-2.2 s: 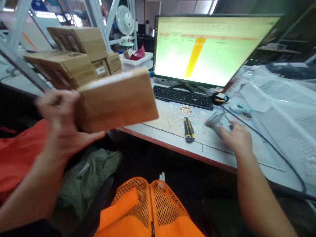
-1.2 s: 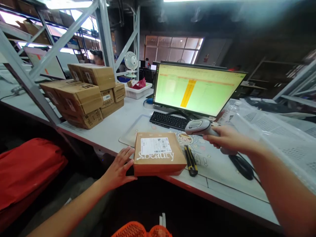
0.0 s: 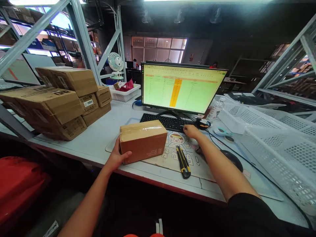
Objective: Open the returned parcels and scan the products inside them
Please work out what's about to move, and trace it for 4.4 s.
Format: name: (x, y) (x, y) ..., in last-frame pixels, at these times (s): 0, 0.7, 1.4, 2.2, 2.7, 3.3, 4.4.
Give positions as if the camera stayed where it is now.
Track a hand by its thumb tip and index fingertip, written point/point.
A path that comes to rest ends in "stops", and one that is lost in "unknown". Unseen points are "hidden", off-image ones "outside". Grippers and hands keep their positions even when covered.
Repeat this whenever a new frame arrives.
brown cardboard parcel with white lettering: (143, 141) (141, 133) (136, 137) (137, 136) stops
yellow and black utility knife: (183, 161) (187, 158) (167, 150) (157, 148) (158, 142) (156, 141) (152, 139)
left hand: (132, 150)/(124, 135) (134, 148)/(120, 127) (134, 146)/(141, 127) (132, 145)/(140, 127) (133, 147)/(135, 127) (133, 147)/(135, 127) (132, 146)/(133, 126)
right hand: (183, 131)/(184, 132) (183, 152)/(180, 143) (161, 148)/(162, 128) (164, 160)/(158, 142) (163, 148)/(154, 128) (163, 149)/(155, 129) (160, 148)/(152, 128)

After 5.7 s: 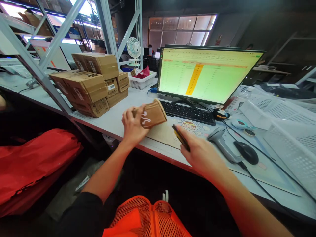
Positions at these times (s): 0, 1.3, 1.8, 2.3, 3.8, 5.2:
brown cardboard parcel with white lettering: (152, 114) (168, 132) (167, 135) (165, 130) (165, 131) (290, 221)
yellow and black utility knife: (181, 138) (203, 115) (155, 117) hidden (203, 151) (203, 151)
left hand: (148, 125)/(144, 104) (152, 138)/(152, 120) (150, 139)/(153, 122) (151, 137)/(146, 114) (165, 146)/(163, 141) unknown
right hand: (184, 143)/(177, 125) (193, 118)/(188, 112) (156, 115)/(153, 118) unknown

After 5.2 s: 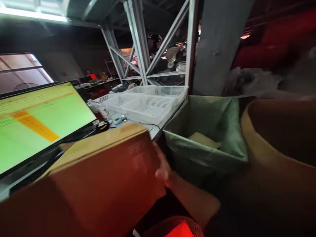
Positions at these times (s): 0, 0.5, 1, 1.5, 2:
brown cardboard parcel with white lettering: (99, 184) outside hidden hidden hidden
gray barcode scanner: (113, 143) (113, 143) (113, 143) (107, 143) (78, 173)
pink product box: hidden hidden (38, 201) (46, 188) (51, 187)
right hand: (161, 179)/(144, 140) (270, 86)/(292, 81) (128, 136)/(127, 130) (109, 149)/(112, 143) (82, 179)/(79, 173)

